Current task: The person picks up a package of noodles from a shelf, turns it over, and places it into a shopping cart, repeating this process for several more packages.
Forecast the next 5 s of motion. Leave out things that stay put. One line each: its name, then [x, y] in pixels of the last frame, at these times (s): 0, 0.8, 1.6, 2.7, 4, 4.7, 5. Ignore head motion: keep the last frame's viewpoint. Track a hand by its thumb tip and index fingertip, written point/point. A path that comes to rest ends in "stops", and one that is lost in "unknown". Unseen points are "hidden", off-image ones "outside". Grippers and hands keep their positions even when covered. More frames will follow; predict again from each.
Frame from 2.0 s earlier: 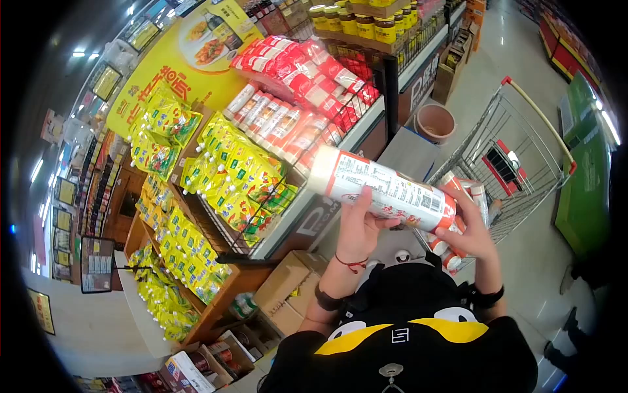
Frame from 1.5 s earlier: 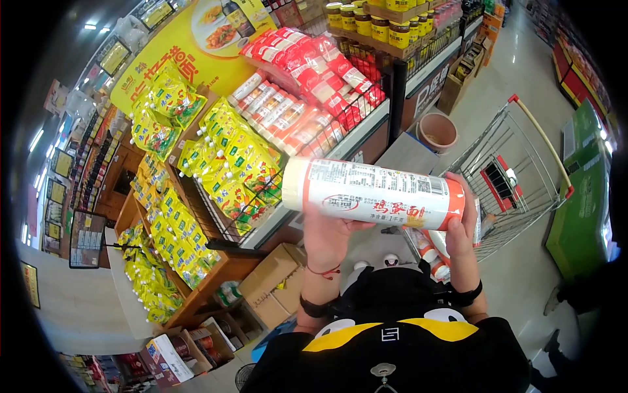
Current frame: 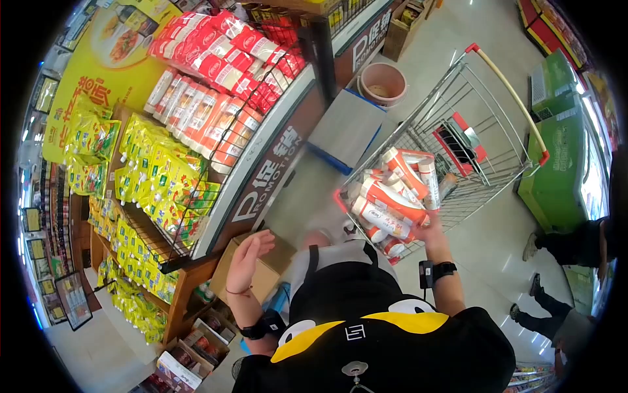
orange and white noodle package: [160, 90] [160, 90] [155, 96] [225, 108] [325, 226] [325, 274] [338, 274]
left hand: [256, 239]/[268, 232] [163, 160]/[165, 156] [188, 202]/[187, 212] [152, 140]/[162, 118] [239, 229]/[260, 191] [243, 315]/[244, 231] [245, 315]/[257, 234]
right hand: [425, 212]/[417, 214] [307, 149]/[306, 151] [156, 96]/[147, 89] [200, 76]/[202, 81] [362, 297]/[380, 253] [375, 345]/[426, 306] [414, 333]/[430, 293]

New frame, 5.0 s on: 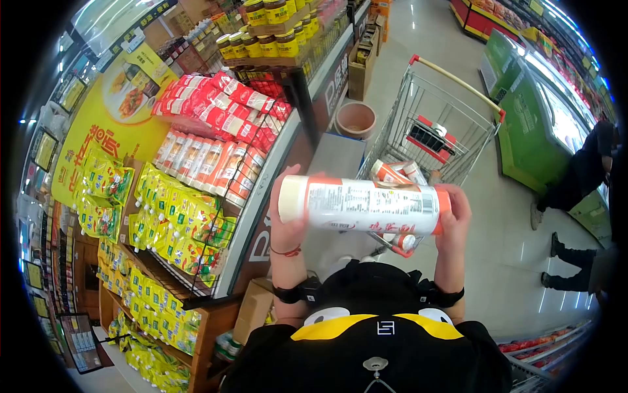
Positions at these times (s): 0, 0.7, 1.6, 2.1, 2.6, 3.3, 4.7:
orange and white noodle package: [364, 205] [372, 188] [384, 181] [384, 186] [384, 208] [415, 200] [396, 177]
left hand: [299, 222]/[299, 166] [295, 176]/[319, 173] [306, 172]/[331, 167] [315, 180]/[323, 162] [341, 202]/[337, 179] [269, 252]/[268, 245] [288, 293]/[293, 291]
right hand: [442, 209]/[437, 186] [443, 188]/[429, 181] [454, 181]/[433, 179] [458, 182]/[433, 184] [427, 207]/[412, 207] [445, 210]/[437, 208] [412, 194]/[415, 173]

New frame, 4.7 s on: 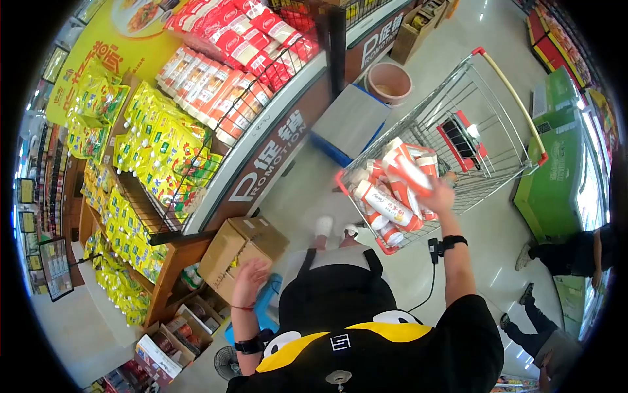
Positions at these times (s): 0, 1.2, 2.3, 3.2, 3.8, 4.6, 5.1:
orange and white noodle package: [409, 171] [397, 166] hidden hidden hidden hidden hidden
orange and white noodle package: [242, 113] [242, 113] [244, 114] [220, 105] [159, 94] [202, 120] [317, 219]
left hand: [250, 262]/[257, 260] [227, 196]/[234, 196] [224, 125]/[234, 125] [194, 118]/[207, 118] [133, 115]/[152, 99] [166, 141]/[171, 111] [246, 214]/[260, 161]
right hand: [419, 196]/[432, 175] [400, 199]/[416, 183] [259, 92]/[268, 92] [224, 82]/[242, 78] [179, 70]/[189, 57] [242, 135]/[255, 97] [387, 256]/[405, 196]

